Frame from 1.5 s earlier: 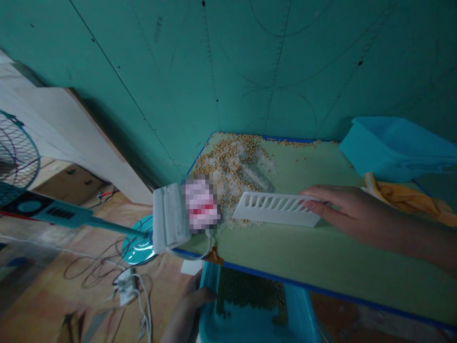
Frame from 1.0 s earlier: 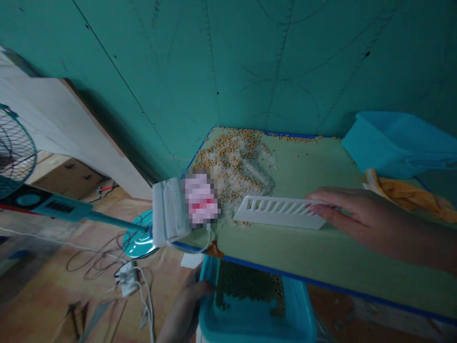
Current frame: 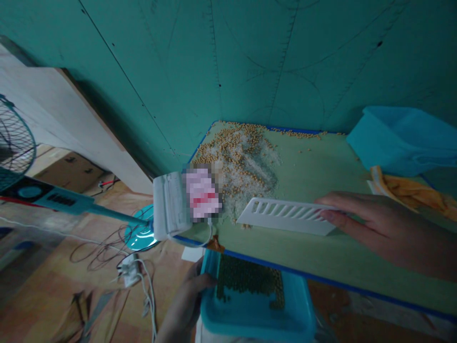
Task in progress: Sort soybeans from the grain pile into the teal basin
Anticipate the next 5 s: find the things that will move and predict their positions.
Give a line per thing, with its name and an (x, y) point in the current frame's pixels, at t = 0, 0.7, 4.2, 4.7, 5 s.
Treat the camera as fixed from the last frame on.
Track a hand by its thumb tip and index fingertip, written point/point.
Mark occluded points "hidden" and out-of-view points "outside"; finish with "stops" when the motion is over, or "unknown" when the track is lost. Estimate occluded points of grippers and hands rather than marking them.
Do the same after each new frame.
white slotted plastic scraper: (287, 215) (282, 225) hidden (280, 215) (281, 203)
teal basin with green beans and soybeans: (256, 297) (256, 298) (244, 295) stops
left hand: (217, 283)/(224, 245) (217, 283)/(224, 246) (205, 291)/(214, 256) stops
right hand: (324, 214)/(309, 211) (322, 225)/(307, 221) unknown

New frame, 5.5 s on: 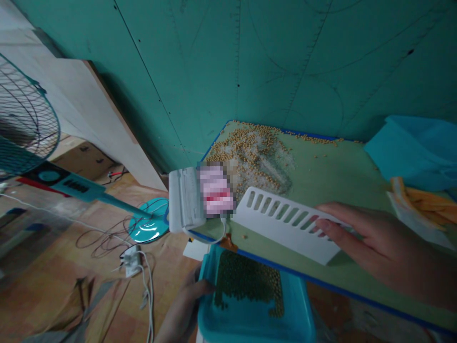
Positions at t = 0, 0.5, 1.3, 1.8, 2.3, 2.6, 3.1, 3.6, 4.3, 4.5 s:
white slotted plastic scraper: (290, 223) (294, 217) (303, 238) (310, 254) (340, 211) (330, 219) (325, 226) (330, 217) (333, 224) (347, 234)
teal basin with green beans and soybeans: (255, 297) (254, 298) (258, 300) (260, 304) (262, 305) (262, 305) (263, 305) (265, 305) (269, 308) (271, 308)
left hand: (216, 288)/(227, 263) (216, 290)/(226, 261) (218, 295)/(229, 264) (220, 297)/(228, 264) (221, 298)/(230, 268) (220, 298)/(228, 270) (221, 296)/(232, 262) (223, 294)/(234, 260) (227, 295)/(234, 254) (229, 295)/(237, 251)

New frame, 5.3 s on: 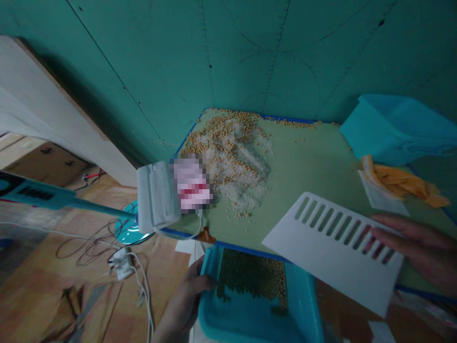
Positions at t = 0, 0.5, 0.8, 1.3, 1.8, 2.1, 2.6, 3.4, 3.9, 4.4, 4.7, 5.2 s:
white slotted plastic scraper: (336, 249) (299, 204) (293, 206) (288, 216) (282, 222) (277, 236) (255, 181) (250, 190) (273, 220) (285, 206) (292, 197) (283, 207)
teal basin with green beans and soybeans: (258, 296) (249, 297) (242, 296) (238, 297) (239, 298) (238, 300) (231, 301) (227, 304) (227, 306) (231, 305) stops
left hand: (218, 285)/(226, 244) (208, 290)/(215, 247) (201, 291)/(210, 254) (195, 292)/(205, 252) (195, 295)/(208, 254) (195, 294)/(207, 254) (188, 298)/(199, 263) (187, 301)/(199, 253) (188, 299)/(199, 270) (193, 298)/(201, 272) (191, 300)/(203, 265) (192, 300)/(204, 252)
right hand: (367, 233)/(358, 226) (322, 189)/(315, 186) (312, 189)/(308, 189) (307, 196)/(303, 199) (299, 200)/(295, 204) (294, 211)/(291, 219) (285, 173)/(271, 172) (272, 181)/(259, 178) (296, 214)/(282, 207) unknown

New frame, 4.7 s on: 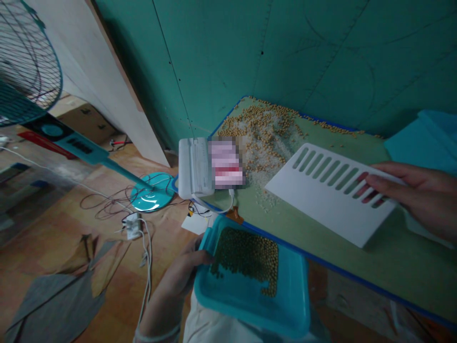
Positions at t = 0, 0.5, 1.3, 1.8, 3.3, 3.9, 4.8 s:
white slotted plastic scraper: (333, 191) (325, 197) (319, 222) (323, 246) (324, 148) (313, 162) (333, 173)
teal basin with green beans and soybeans: (252, 275) (253, 275) (255, 275) (255, 274) (268, 263) (269, 265) (264, 266)
left hand: (216, 262)/(228, 235) (216, 261)/(227, 226) (218, 260)/(231, 230) (219, 259)/(230, 228) (223, 260)/(230, 249) (225, 261)/(232, 246) (220, 260)/(232, 242)
right hand: (360, 177)/(353, 182) (357, 184)/(350, 191) (352, 209)/(339, 211) (396, 269)/(364, 259) (356, 153)/(345, 155) (344, 169)/(334, 170) (371, 181)/(358, 182)

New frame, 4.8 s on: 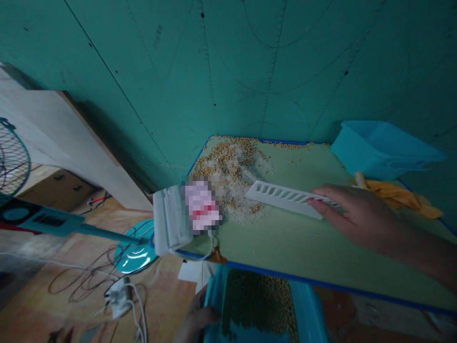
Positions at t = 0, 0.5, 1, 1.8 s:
white slotted plastic scraper: (288, 199) (301, 212) (307, 216) (316, 222)
left hand: (216, 319)/(225, 290) (218, 317)/(226, 288) (221, 315)/(229, 287) (221, 313)/(230, 281)
right hand: (313, 202)/(308, 202) (332, 217)/(323, 216) unknown

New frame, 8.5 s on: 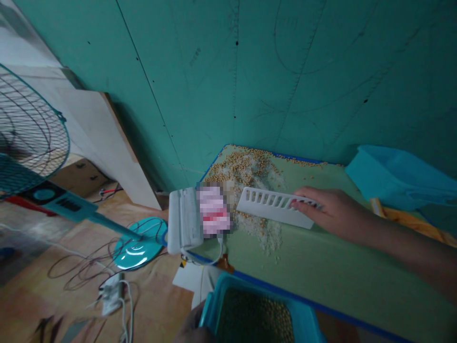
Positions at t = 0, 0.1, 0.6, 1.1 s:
white slotted plastic scraper: (276, 207) (276, 208) (279, 224) (293, 221)
left hand: outside/(221, 312) outside/(222, 312) (213, 339)/(227, 308) (213, 336)/(225, 301)
right hand: (295, 203)/(292, 206) (295, 206)/(292, 208) (305, 223)/(299, 224) (318, 222)/(311, 224)

